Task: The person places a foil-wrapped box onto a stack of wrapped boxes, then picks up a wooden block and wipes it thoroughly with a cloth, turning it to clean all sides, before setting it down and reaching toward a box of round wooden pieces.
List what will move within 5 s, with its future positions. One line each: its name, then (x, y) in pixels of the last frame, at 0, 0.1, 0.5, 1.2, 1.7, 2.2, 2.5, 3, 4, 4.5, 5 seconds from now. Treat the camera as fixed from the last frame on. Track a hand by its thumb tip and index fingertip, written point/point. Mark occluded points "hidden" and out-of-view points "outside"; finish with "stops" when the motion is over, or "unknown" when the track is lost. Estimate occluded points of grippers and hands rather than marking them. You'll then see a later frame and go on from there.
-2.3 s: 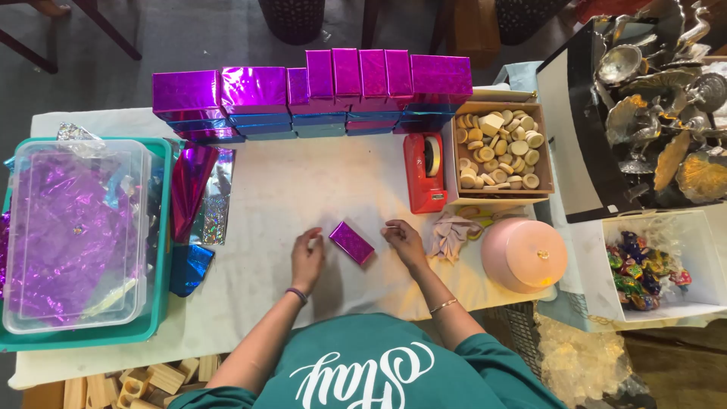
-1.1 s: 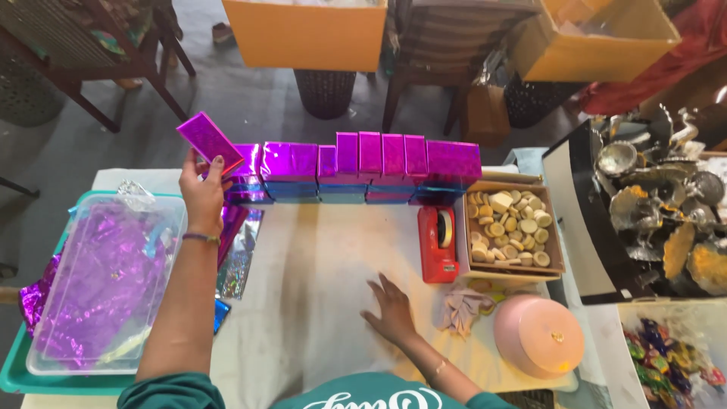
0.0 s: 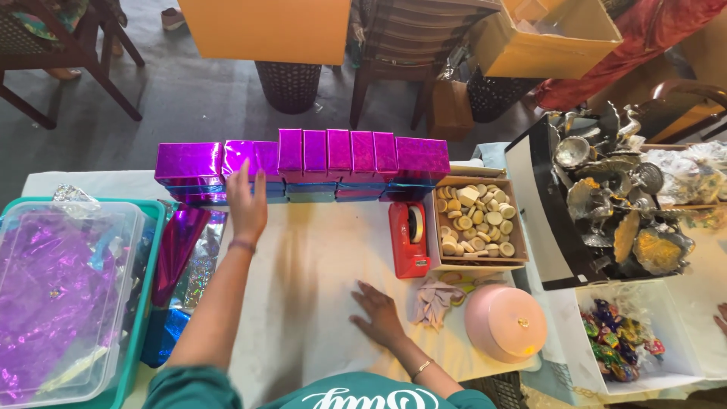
pale pink cloth: (436, 302) (436, 302) (436, 302) (436, 302) (419, 306) (349, 330) (342, 342) (332, 359) (345, 380) (345, 386) (345, 340)
left hand: (262, 173)/(247, 159) (271, 234)/(252, 209) (259, 360)/(239, 327) (263, 361)/(243, 329) (254, 369)/(234, 338) outside outside outside outside unknown
right hand: (350, 321)/(353, 293) (366, 310)/(368, 289) (443, 244)/(443, 245) (453, 243)/(467, 235) (425, 307)/(425, 295) (333, 362)/(344, 335) (333, 367)/(336, 341) (342, 354)/(337, 344) (351, 378)/(352, 368) (348, 387)/(347, 377) (346, 347)/(358, 326)

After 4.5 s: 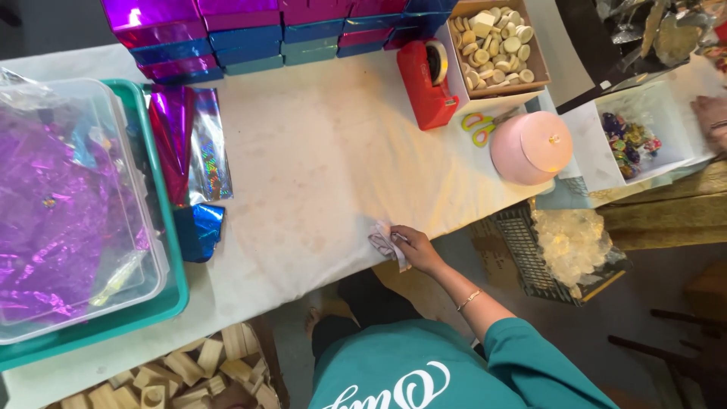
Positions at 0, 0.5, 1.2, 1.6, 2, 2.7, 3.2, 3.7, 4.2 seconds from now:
pale pink cloth: (387, 242) (378, 203) (378, 203) (378, 203) (378, 203) (378, 203) (378, 203) (387, 194) (342, 155)
wooden block with swivel lid: hidden hidden (389, 178) (467, 165) (543, 154) (461, 159) (340, 149) (318, 164) (355, 197)
wooden block with swivel lid: hidden (171, 361) (331, 162) (365, 138) (462, 152) stops
wooden block with swivel lid: hidden hidden (410, 197) (442, 165) (492, 195) (487, 193) stops
right hand: (394, 239)/(390, 233) (391, 197)/(397, 176) (397, 192)/(390, 179) (474, 162)/(468, 160) (553, 154)/(555, 144) (488, 143)/(466, 141) (386, 151)/(364, 138) (396, 199)/(384, 185) (353, 150)/(343, 136)

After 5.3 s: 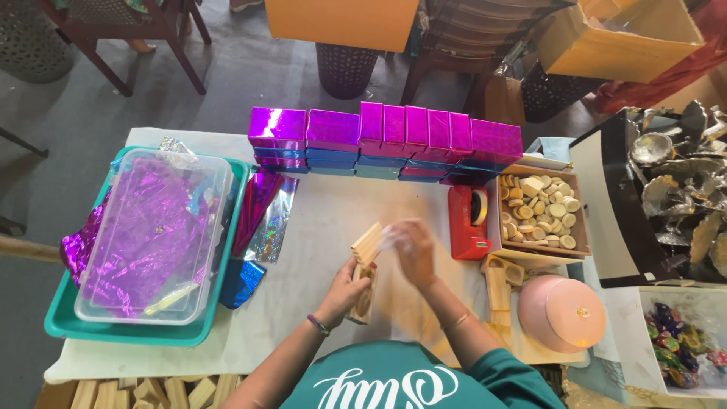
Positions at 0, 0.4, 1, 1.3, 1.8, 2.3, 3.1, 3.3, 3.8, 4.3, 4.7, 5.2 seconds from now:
pale pink cloth: (390, 237) (405, 226) (380, 227) (356, 250) (367, 241) (356, 243) (369, 265) (364, 263) (366, 269) (366, 250) (355, 273) (352, 278)
wooden block with swivel lid: (365, 270) (373, 266) (372, 277) (367, 289) (361, 280) (346, 265) (360, 234) (351, 233) (355, 241) (353, 250) (328, 237) (333, 226)
left hand: (369, 283)/(376, 266) (376, 285)/(385, 261) (374, 288)/(384, 264) (368, 283)/(374, 266) (366, 264)/(368, 258) (336, 243)/(347, 238) (360, 243)/(348, 225) (357, 242)/(342, 216) (356, 253)/(348, 231) (346, 248)/(360, 249) (312, 233)/(333, 230) (338, 240)/(336, 231)
right hand: (397, 236)/(391, 233) (396, 224)/(402, 212) (382, 232)/(377, 224) (360, 258)/(351, 246) (373, 238)/(370, 235) (368, 254)/(353, 248) (362, 265)/(360, 255) (361, 261)/(355, 244) (359, 265)/(355, 249) (359, 277)/(350, 269) (359, 276)/(351, 267) (350, 272)/(342, 260)

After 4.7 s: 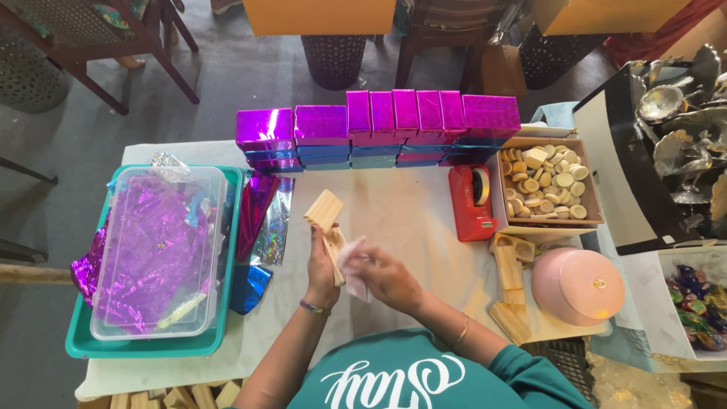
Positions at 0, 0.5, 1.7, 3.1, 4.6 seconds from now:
pale pink cloth: (354, 267) (354, 272) (385, 239) (380, 247) (389, 244)
wooden block with swivel lid: (329, 232) (332, 221) (375, 268) (376, 280) (379, 278)
left hand: (314, 229)/(335, 224) (337, 235)/(336, 225) (362, 245)/(379, 242) (388, 280)/(390, 261) (385, 284)/(388, 260)
right hand: (362, 268)/(354, 261) (355, 265)/(346, 254) (379, 241)/(383, 232) (376, 238)/(382, 239) (383, 243)/(390, 236)

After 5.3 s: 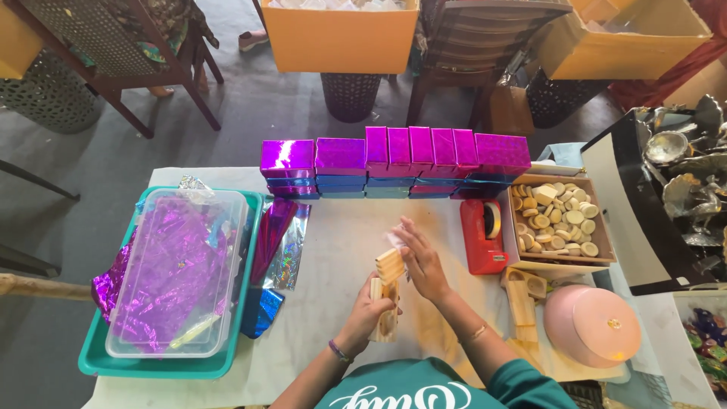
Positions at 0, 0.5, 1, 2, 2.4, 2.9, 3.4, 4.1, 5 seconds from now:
pale pink cloth: (396, 239) (392, 243) (414, 231) (363, 282) (361, 268) (370, 249) (363, 244) (364, 272) (360, 266)
wooden block with swivel lid: (386, 289) (390, 287) (402, 291) (372, 299) (371, 299) (376, 302) (374, 301) (369, 290) (359, 275)
left hand: (392, 306)/(393, 277) (394, 303)/(395, 266) (410, 312)/(410, 290) (340, 254)/(385, 250) (342, 255)/(372, 236) (344, 258)/(377, 241) (345, 255)/(377, 243) (331, 249)/(374, 237) (322, 239)/(361, 221)
right hand: (403, 247)/(396, 230) (414, 242)/(401, 234) (431, 224)/(417, 221) (369, 293)/(353, 263) (374, 279)/(363, 247) (380, 269)/(375, 252) (372, 263)/(370, 251) (376, 277)/(367, 269) (373, 277)/(362, 270)

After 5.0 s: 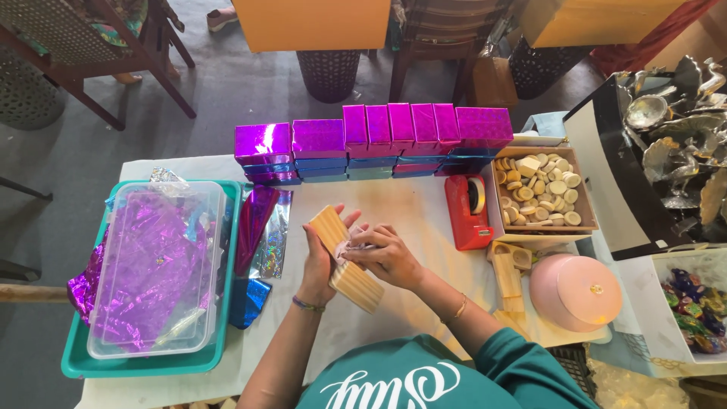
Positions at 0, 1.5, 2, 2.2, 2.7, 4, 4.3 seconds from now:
pale pink cloth: (344, 251) (354, 229) (350, 224) (342, 247) (340, 257) (362, 259) (367, 253)
wooden block with swivel lid: (344, 260) (357, 265) (363, 273) (350, 263) (351, 269) (364, 277) (382, 284)
left hand: (303, 226)/(343, 206) (321, 237)/(348, 217) (327, 239)/(359, 224) (316, 231)/(340, 210) (317, 232)/(338, 210) (329, 245)/(347, 220) (348, 245)/(364, 224)
right hand: (358, 261)/(347, 256) (355, 231)/(353, 219) (353, 225)/(352, 216) (348, 255)/(342, 244) (350, 266)/(341, 255) (372, 267)/(361, 260) (382, 265)/(369, 260)

